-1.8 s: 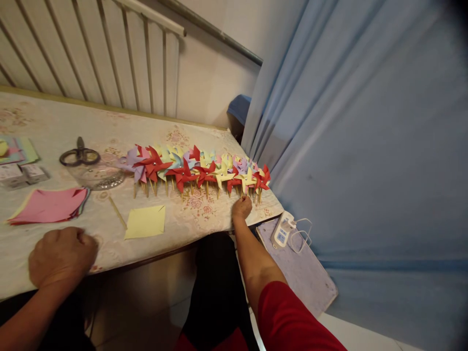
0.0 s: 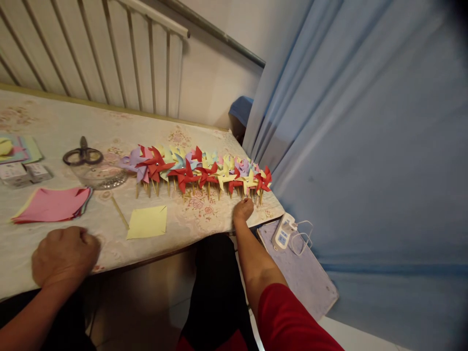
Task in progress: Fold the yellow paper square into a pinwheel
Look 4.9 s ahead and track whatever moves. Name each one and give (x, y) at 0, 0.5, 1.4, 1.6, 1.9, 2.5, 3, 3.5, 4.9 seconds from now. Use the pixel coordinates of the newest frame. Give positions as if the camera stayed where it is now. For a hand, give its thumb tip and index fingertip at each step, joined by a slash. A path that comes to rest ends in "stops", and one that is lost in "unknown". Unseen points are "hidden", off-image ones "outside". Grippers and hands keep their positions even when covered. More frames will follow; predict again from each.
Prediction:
thin wooden stick: (120, 212) (120, 212) (120, 212) (120, 212) (120, 212) (120, 212) (120, 212) (120, 212) (98, 216)
left hand: (90, 233)/(84, 237) (87, 231)/(86, 237) (86, 236)/(86, 238) (86, 237)/(88, 237) (87, 237)/(87, 237) (87, 239)/(89, 238) (89, 239)/(89, 237) (89, 240)/(90, 237) (128, 237)/(121, 231)
right hand: (245, 202)/(243, 199) (245, 203)/(244, 200) (228, 218)/(225, 217) (223, 220)/(219, 219) (211, 222)/(207, 224) (173, 228)/(165, 224) (169, 227)/(162, 229) (170, 226)/(164, 229) (172, 226)/(166, 228)

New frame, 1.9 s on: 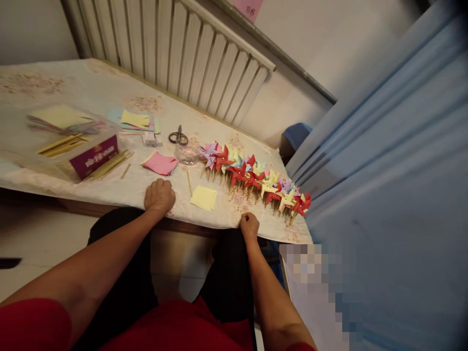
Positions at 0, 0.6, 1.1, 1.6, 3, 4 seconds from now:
thin wooden stick: (189, 182) (189, 182) (189, 182) (189, 182) (178, 179) (180, 175)
left hand: (171, 189)/(169, 189) (170, 190)/(169, 190) (171, 191)/(170, 190) (171, 192)/(170, 190) (190, 200)/(186, 194) (182, 192)/(181, 191)
right hand: (245, 217)/(241, 218) (218, 209)/(213, 203) (216, 206)/(210, 205) (216, 206)/(212, 206) stops

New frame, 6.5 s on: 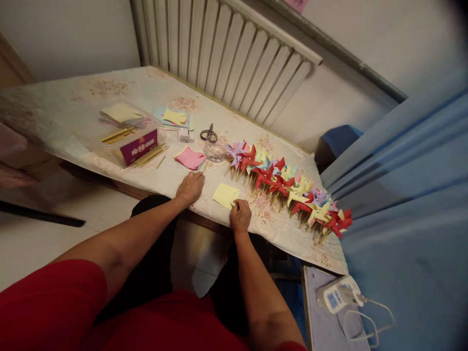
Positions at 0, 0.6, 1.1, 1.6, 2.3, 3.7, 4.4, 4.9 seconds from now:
yellow paper square: (226, 195) (226, 195) (226, 195) (226, 195) (226, 196) (216, 161) (210, 163) (213, 164)
left hand: (203, 182)/(205, 182) (203, 183)/(204, 182) (202, 182)/(202, 181) (197, 180)/(198, 177) (194, 181)/(196, 177) (216, 166)/(221, 165) (210, 164)/(213, 166) (213, 167)/(214, 168)
right hand: (238, 206)/(233, 203) (238, 206)/(233, 203) (238, 205)/(233, 202) (238, 206)/(233, 201) (237, 205)/(232, 202) (230, 171)/(224, 171) (222, 173)/(218, 171) (219, 174)/(216, 174)

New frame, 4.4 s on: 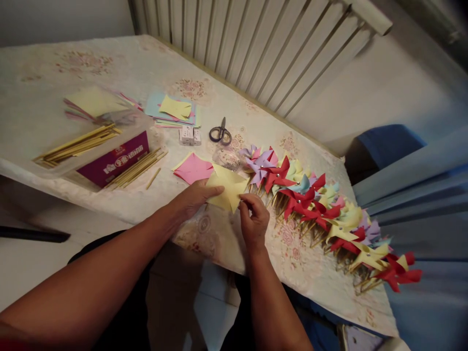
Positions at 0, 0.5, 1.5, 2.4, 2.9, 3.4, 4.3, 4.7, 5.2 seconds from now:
yellow paper square: (227, 187) (231, 189) (234, 193) (235, 196) (233, 192) (235, 198) stops
left hand: (228, 189)/(229, 186) (232, 194)/(231, 190) (233, 199)/(228, 201) (233, 198)/(223, 201) (233, 195)/(232, 195) (235, 201)/(234, 201) (237, 204)/(237, 201) (234, 206)/(233, 205) (235, 205)/(233, 203)
right hand: (243, 203)/(237, 199) (239, 203)/(234, 202) (239, 199)/(238, 201) (240, 200)/(238, 201) (242, 196)/(249, 195) (237, 199)/(238, 196) stops

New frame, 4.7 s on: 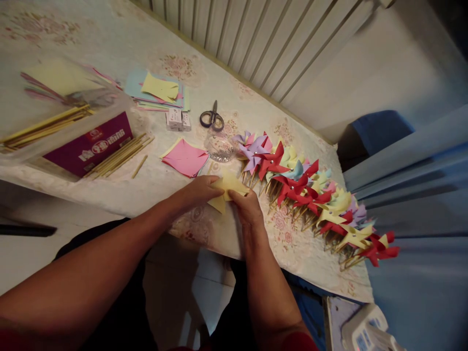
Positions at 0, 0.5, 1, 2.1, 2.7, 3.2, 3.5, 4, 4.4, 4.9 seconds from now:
left hand: (226, 194)/(225, 193) (227, 192)/(225, 191) (233, 189)/(233, 185) (225, 185)/(226, 179) (226, 190)/(228, 181) stops
right hand: (227, 190)/(228, 185) (229, 191)/(229, 186) (233, 186)/(231, 183) (239, 190)/(239, 185) (231, 190)/(232, 193) (232, 193)/(232, 196) (230, 192)/(231, 196) (230, 192)/(231, 195) (231, 191)/(232, 194) (231, 188)/(240, 175)

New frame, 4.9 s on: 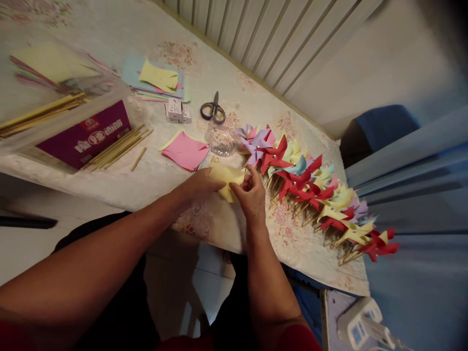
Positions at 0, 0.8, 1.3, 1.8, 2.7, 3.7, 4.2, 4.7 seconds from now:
yellow paper square: (227, 179) (229, 184) (231, 181) (236, 173) (228, 172) (229, 179) stops
left hand: (228, 185)/(232, 178) (227, 193)/(232, 188) (229, 190)/(231, 186) (235, 185)/(233, 184) (227, 178)/(228, 177) (229, 189)/(230, 186) (231, 191)/(235, 186) (231, 188)/(234, 187)
right hand: (232, 182)/(241, 169) (229, 190)/(229, 184) (232, 187)/(231, 183) (237, 180)/(237, 177) (247, 178)/(247, 170) (235, 186)/(234, 189) stops

